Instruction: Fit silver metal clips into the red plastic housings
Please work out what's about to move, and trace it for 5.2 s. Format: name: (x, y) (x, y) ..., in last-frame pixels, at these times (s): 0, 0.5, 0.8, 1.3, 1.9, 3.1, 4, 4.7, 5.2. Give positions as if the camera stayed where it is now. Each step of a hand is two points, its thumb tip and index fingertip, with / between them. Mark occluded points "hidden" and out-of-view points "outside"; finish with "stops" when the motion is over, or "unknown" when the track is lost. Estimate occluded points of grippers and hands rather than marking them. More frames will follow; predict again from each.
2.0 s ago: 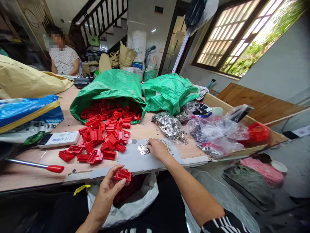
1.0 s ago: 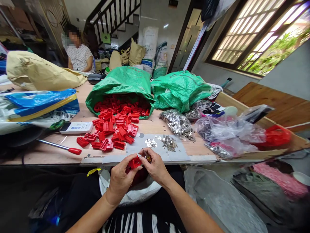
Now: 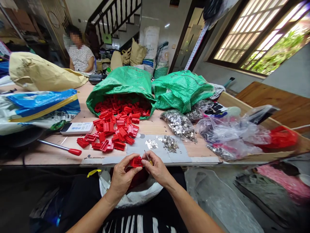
red plastic housing: (137, 162) (136, 160) (136, 158) (136, 156) (136, 158) (136, 159) (137, 158) (127, 156) (130, 161)
small thin metal hand tool: (148, 158) (146, 157) (149, 163) (146, 162) (142, 162) (141, 162) hidden (139, 163) (139, 160)
left hand: (139, 166)/(138, 155) (139, 164)/(139, 154) (137, 161)/(141, 150) (137, 161)/(140, 152) (138, 162)/(140, 154) (137, 163)/(139, 154) (137, 163)/(142, 154) (124, 152)/(127, 152) (127, 156)/(131, 155)
right hand: (142, 159)/(144, 160) (143, 160)/(142, 158) (147, 164)/(144, 161) (146, 163)/(142, 163) (146, 163)/(141, 163) (145, 163)/(141, 163) (144, 163)/(139, 163) (139, 161)/(135, 151) (137, 164)/(132, 156)

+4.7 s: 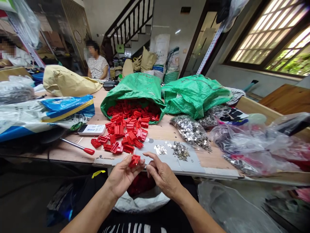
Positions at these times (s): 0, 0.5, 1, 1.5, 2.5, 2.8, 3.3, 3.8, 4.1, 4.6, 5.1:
red plastic housing: (136, 160) (138, 165) (139, 166) (142, 170) (143, 177) hidden hidden hidden hidden hidden hidden
red plastic housing: (128, 149) (128, 149) (128, 149) (128, 149) (128, 149) (128, 149) (128, 149) (130, 153) (136, 188) (139, 178) (135, 167)
small thin metal hand tool: (147, 168) (146, 165) (148, 166) (148, 165) (150, 174) (156, 165) (134, 150) (137, 164) (139, 174) (167, 141) (166, 142)
left hand: (133, 156)/(135, 156) (135, 160)/(139, 159) (136, 161)/(140, 160) (138, 164)/(142, 163) (142, 172)/(144, 172) (138, 181)/(137, 174) (137, 179)/(136, 176) (134, 177)/(137, 176) (136, 177)/(140, 179) (139, 177)/(138, 169) (139, 173)/(131, 162)
right hand: (147, 166)/(143, 155) (145, 169)/(140, 160) (146, 170)/(141, 161) (149, 165)/(145, 168) (145, 181)/(148, 176) (153, 170)/(153, 167) (133, 156)/(132, 148) (135, 151)/(133, 150) (140, 180)/(135, 176) (167, 144)/(167, 143) (166, 143)/(165, 143)

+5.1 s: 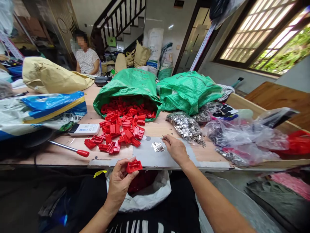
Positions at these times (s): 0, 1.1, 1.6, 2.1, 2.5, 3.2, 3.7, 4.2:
red plastic housing: (134, 166) (135, 171) (137, 172) (141, 175) (137, 175) (138, 173) (139, 172) (142, 155)
small thin metal hand tool: (164, 138) (147, 168) (152, 164) (152, 167) (166, 148) stops
left hand: (139, 172)/(130, 162) (138, 174)/(137, 164) (139, 176)/(139, 166) (143, 178)/(143, 169) (140, 178)/(138, 169) (142, 177)/(139, 168) (143, 178)/(140, 167) (145, 158)/(142, 148)
right hand: (164, 140)/(163, 140) (145, 169)/(141, 171) (144, 168)/(147, 167) (150, 169)/(150, 167) (167, 150)/(165, 150) (166, 148)/(165, 149) (166, 147)/(162, 148) (165, 148)/(162, 149)

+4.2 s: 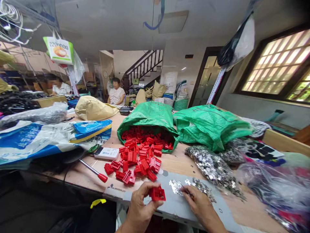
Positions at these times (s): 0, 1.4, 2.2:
red plastic housing: (157, 194) (152, 196) (157, 212)
small thin metal hand tool: (186, 191) (163, 204) (170, 212)
left hand: (162, 199)/(158, 185) (153, 196)/(153, 182) (158, 216)/(157, 197)
right hand: (184, 192)/(181, 193) (160, 208)/(157, 207) (160, 221)/(167, 216)

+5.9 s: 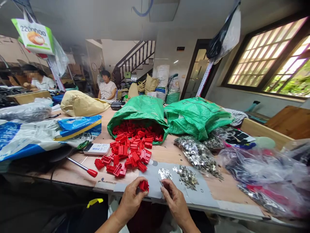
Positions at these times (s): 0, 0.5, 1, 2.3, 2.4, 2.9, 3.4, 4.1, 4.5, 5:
red plastic housing: (144, 186) (144, 185) (145, 186) (144, 188) (144, 188) (141, 189) (134, 192) (137, 195) (139, 195) (145, 208)
small thin metal hand tool: (163, 185) (158, 188) (152, 191) (151, 192) (151, 191) (152, 191) (143, 192) (145, 193) (148, 198) (152, 205)
left hand: (146, 192)/(147, 182) (146, 191)/(149, 180) (146, 191)/(148, 180) (144, 193)/(148, 184) (145, 193)/(149, 183) (146, 194)/(146, 185) (131, 186)/(134, 185) (134, 188)/(137, 187) (136, 190)/(139, 189) (143, 204)/(140, 209)
right hand: (162, 187)/(160, 182) (157, 191)/(154, 187) (155, 194)/(151, 192) (152, 194)/(149, 194) (151, 194)/(149, 194) (154, 194)/(150, 191) (142, 196)/(138, 182) (144, 198)/(139, 188) (145, 192)/(141, 194) (148, 214)/(147, 197)

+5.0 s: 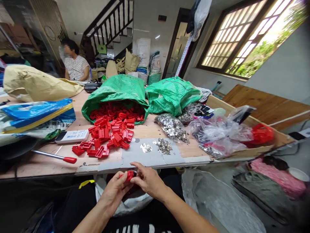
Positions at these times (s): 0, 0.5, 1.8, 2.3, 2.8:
red plastic housing: (124, 146) (124, 146) (127, 144) (128, 159) (130, 180)
small thin metal hand tool: (136, 172) (142, 188) hidden hidden hidden
left hand: (128, 174)/(126, 177) (131, 193)/(132, 187) unknown
right hand: (133, 179)/(131, 167) (142, 190)/(140, 189) (128, 150)/(125, 147) unknown

